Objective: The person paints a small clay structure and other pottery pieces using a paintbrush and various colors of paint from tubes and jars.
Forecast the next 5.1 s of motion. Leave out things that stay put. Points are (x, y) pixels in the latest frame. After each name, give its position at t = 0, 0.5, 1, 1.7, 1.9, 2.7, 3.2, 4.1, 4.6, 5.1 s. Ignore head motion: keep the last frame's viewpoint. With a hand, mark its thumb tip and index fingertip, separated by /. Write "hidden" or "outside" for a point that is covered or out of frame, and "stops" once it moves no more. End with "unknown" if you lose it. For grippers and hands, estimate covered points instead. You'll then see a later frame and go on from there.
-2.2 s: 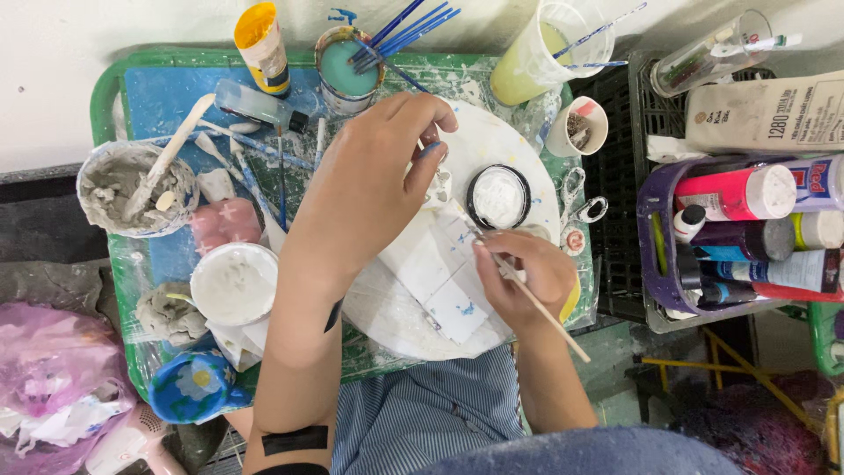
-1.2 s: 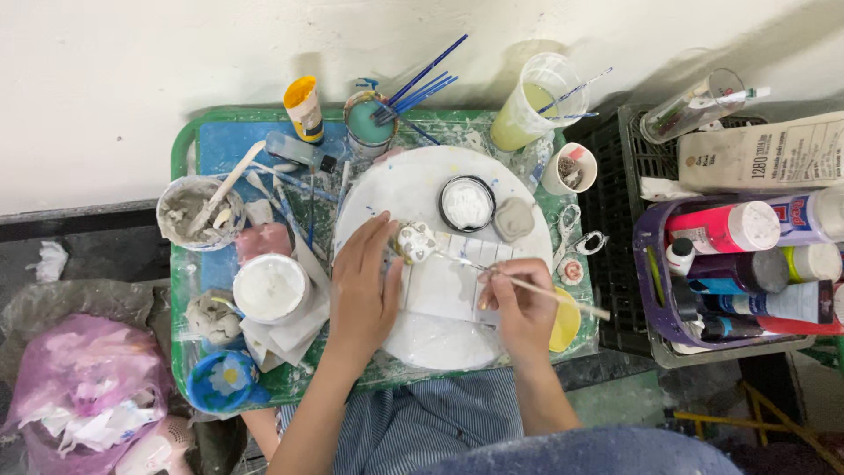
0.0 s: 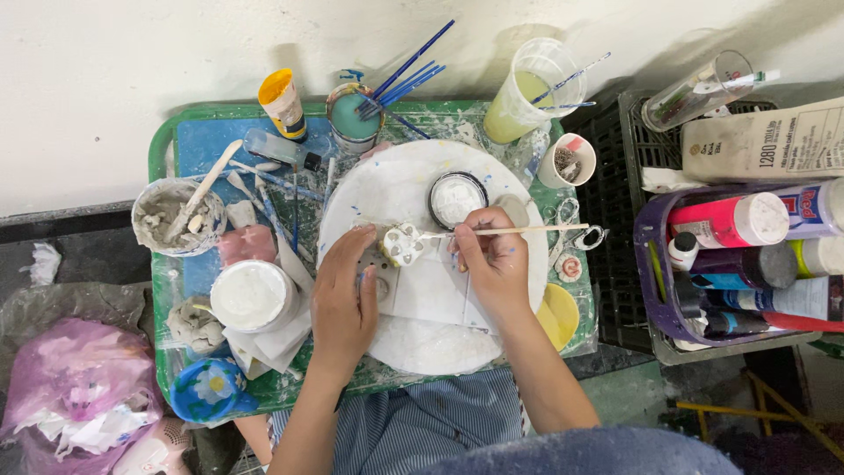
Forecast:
wooden-handled paintbrush: (505, 231) (545, 236) (516, 308) (521, 298) (512, 274) (517, 260) (530, 278) (525, 279) (517, 274) (511, 264)
left hand: (371, 268)/(370, 233) (372, 279)/(366, 242) (386, 310)/(371, 273) (398, 339)/(386, 308) (398, 338)/(386, 309) (398, 338)/(387, 310) (397, 340)/(387, 312) (361, 337)/(355, 340) (350, 351)/(345, 348) (268, 374)/(242, 370)
right hand: (460, 229)/(464, 230) (503, 224)/(508, 226) (468, 282)/(472, 281) (485, 283)/(492, 279) (472, 268)/(474, 264) (471, 256)/(470, 254) (494, 265)/(495, 258) (508, 265)/(502, 252) (494, 260)/(503, 254) (501, 258)/(510, 254)

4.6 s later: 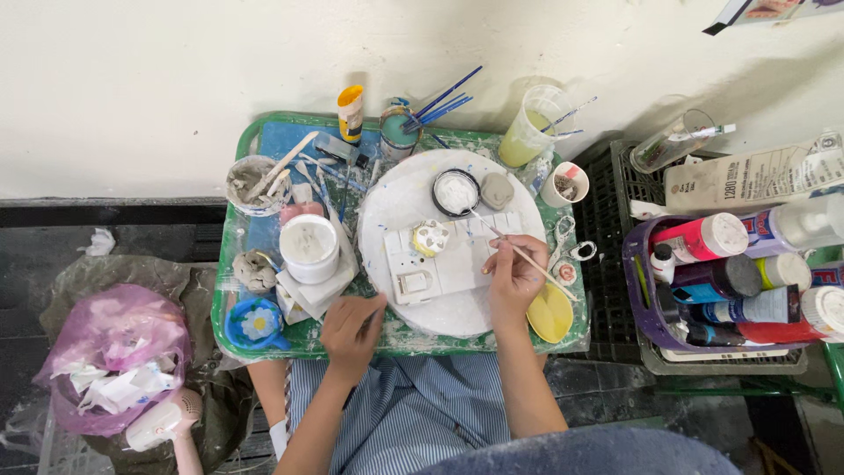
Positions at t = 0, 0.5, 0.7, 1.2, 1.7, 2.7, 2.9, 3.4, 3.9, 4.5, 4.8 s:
wooden-handled paintbrush: (524, 256) (518, 248) (519, 234) hidden hidden (373, 239) (366, 221) (377, 178) (380, 187) (403, 205) (425, 194)
white paint jar: (310, 247) (310, 247) (310, 247) (312, 243) (300, 254) (301, 267) (304, 268) (321, 243) (309, 241) (359, 273) (360, 262)
black jar lid: (456, 193) (456, 193) (456, 193) (448, 186) (470, 157) (315, 255) (321, 258) (332, 223) (350, 220) (387, 255) (406, 229)
left hand: (379, 305)/(377, 298) (310, 316)/(292, 305) (324, 298)/(292, 284) (344, 267)/(264, 232) (337, 262)/(258, 238) (327, 282)/(277, 243) (330, 293)/(287, 239) (341, 259)/(290, 216) (336, 271)/(260, 216) (335, 241)/(368, 258) (377, 275)/(340, 246)
right hand: (505, 243)/(513, 239) (511, 242)/(518, 239) (527, 238)/(524, 231) (449, 198)/(467, 163) (463, 182)/(488, 137) (316, 294)/(356, 255) (334, 295)/(356, 243) (323, 262)/(349, 205) (330, 262)/(369, 211) (373, 280)/(399, 247) (398, 238)/(418, 226)

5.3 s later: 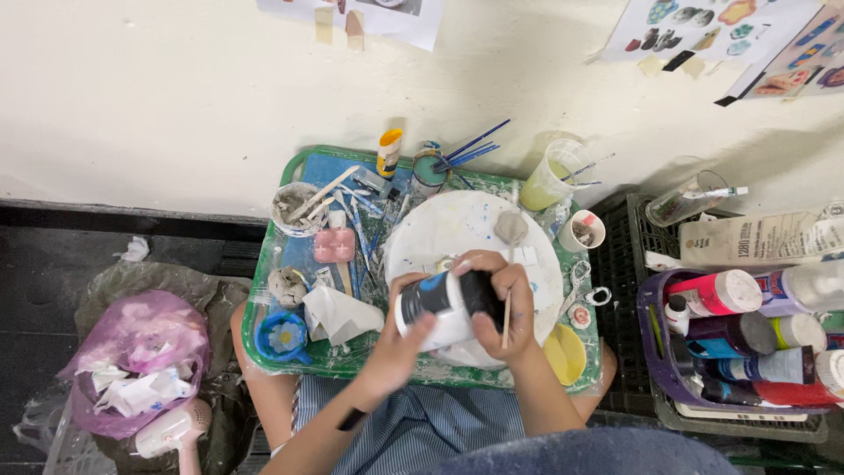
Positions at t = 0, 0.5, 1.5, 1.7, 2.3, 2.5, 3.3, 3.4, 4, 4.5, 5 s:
wooden-handled paintbrush: (509, 288) (557, 366) (513, 372) (528, 375) (543, 303) (537, 307) (542, 304) (540, 303) (539, 299) (538, 310) (539, 348)
white paint jar: (435, 310) (469, 357) (456, 402) (463, 398) (264, 322) (246, 292) (306, 140) (316, 146) (325, 151) (328, 159) (328, 159)
black jar lid: (483, 301) (513, 363) (483, 405) (491, 401) (258, 304) (234, 279) (294, 128) (305, 134) (317, 137) (317, 146) (317, 146)
left hand: (435, 323)/(424, 282) (475, 400)/(470, 320) (475, 433)/(479, 361) (480, 420)/(484, 351) (304, 316)/(245, 284) (281, 285)/(217, 261) (323, 140)/(280, 107) (333, 145)/(296, 114) (343, 153)/(319, 121) (347, 150)/(315, 101) (526, 361)/(532, 346)
right hand: (474, 310)/(495, 292) (501, 370)/(531, 349) (466, 401)/(502, 393) (478, 396)/(514, 397) (552, 307)/(534, 286) (530, 292)/(525, 280) (536, 299)/(526, 288) (535, 299)/(524, 288) (534, 296)/(522, 284) (538, 302)/(522, 285) (553, 345)/(568, 325)

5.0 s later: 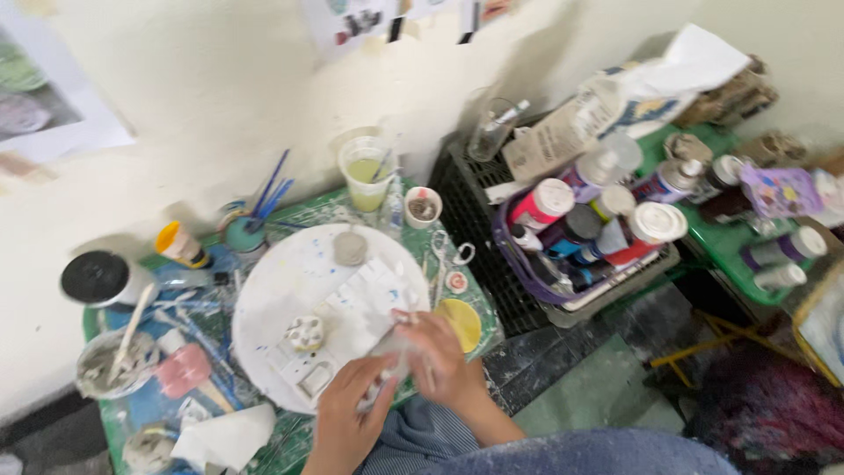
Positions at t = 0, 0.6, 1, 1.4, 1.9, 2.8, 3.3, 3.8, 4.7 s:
wooden-handled paintbrush: (393, 365) (452, 308) (480, 286) (498, 285) (519, 279) (515, 275) (525, 277) (524, 281) (360, 374)
black acrylic paint tube with blue band: hidden hidden (594, 274) (594, 274) (594, 274) hidden hidden (574, 300) (388, 394)
left hand: (388, 385)/(386, 368) (449, 337)/(451, 326) (476, 312)/(472, 320) (493, 297)/(494, 314) (527, 297)/(521, 297) (527, 302)/(516, 293) (540, 308)/(530, 288) (547, 322)/(534, 284) (387, 416)/(351, 412)
right hand: (406, 351)/(403, 329) (443, 360)/(464, 316) (556, 339)/(576, 310) (611, 329)/(617, 322) (563, 295)/(556, 272) (550, 301)/(553, 273) (564, 304)/(551, 283) (574, 316)/(564, 292) (410, 340)/(410, 360)

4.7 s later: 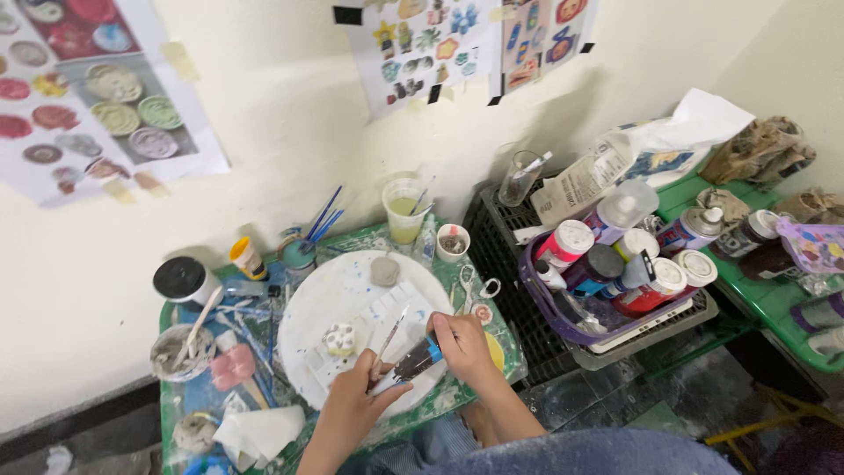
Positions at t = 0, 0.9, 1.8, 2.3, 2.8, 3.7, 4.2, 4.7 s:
wooden-handled paintbrush: (386, 343) (288, 376) (291, 275) (277, 263) (242, 233) (258, 220) (284, 203) (372, 289)
small spotted clay house: (340, 340) (340, 340) (319, 297) (287, 295) (251, 274) (265, 269) (274, 284) (274, 284)
white folding paint palette: (369, 339) (369, 339) (369, 339) (369, 339) (369, 339) (369, 339) (369, 339) (349, 293)
black acrylic paint tube with blue band: (410, 363) (367, 393) (426, 341) (441, 338) (449, 336) (446, 327) stops
left hand: (406, 386)/(374, 377) (339, 401)/(298, 408) (305, 308)/(295, 294) (288, 293)/(279, 279) (254, 264)/(229, 268) (270, 257)/(242, 265) (286, 242)/(272, 233) (371, 337)/(339, 287)
right hand: (436, 317)/(434, 338) (396, 397)/(387, 367) (437, 367)/(435, 336) (441, 362)/(444, 325) (443, 364)/(447, 327) (430, 351)/(431, 339) stops

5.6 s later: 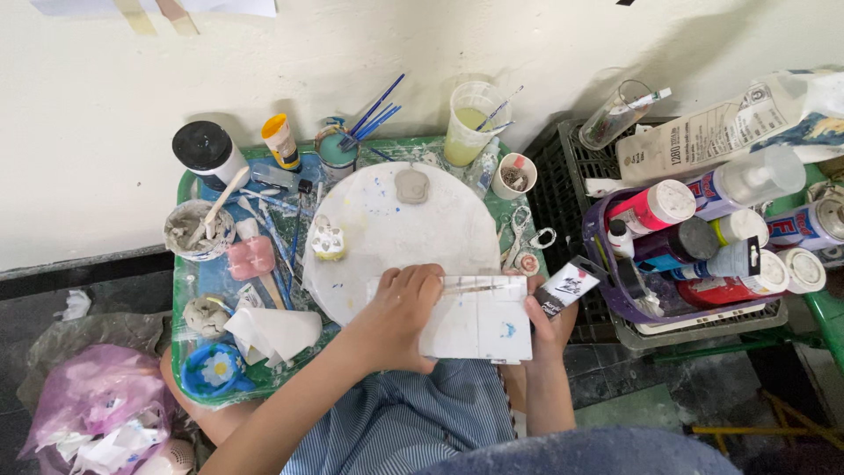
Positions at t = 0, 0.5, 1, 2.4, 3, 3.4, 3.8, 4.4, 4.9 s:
wooden-handled paintbrush: (472, 286) (495, 304) (453, 354) (363, 214) (438, 145) (437, 142) (417, 261) (436, 254) (436, 254)
white folding paint palette: (455, 317) (464, 318) (477, 294) (460, 274) (469, 251) (458, 244) stops
black acrylic paint tube with blue band: (564, 288) (580, 307) (586, 329) (543, 331) (513, 332) (475, 330) (540, 314) stops
left hand: (428, 365)/(437, 285) (436, 355)/(456, 297) (428, 306)/(422, 310) (412, 253)/(391, 238) (420, 186)/(419, 180) (422, 180)/(417, 172) (408, 293)/(403, 285) (389, 302)/(384, 290) (385, 306)/(376, 281)
right hand: (525, 298)/(526, 289) (550, 303)/(537, 291) (558, 318)/(555, 318) (522, 334)/(523, 324) (484, 343)/(492, 336) (457, 348)/(462, 333) (542, 319)/(517, 308) stops

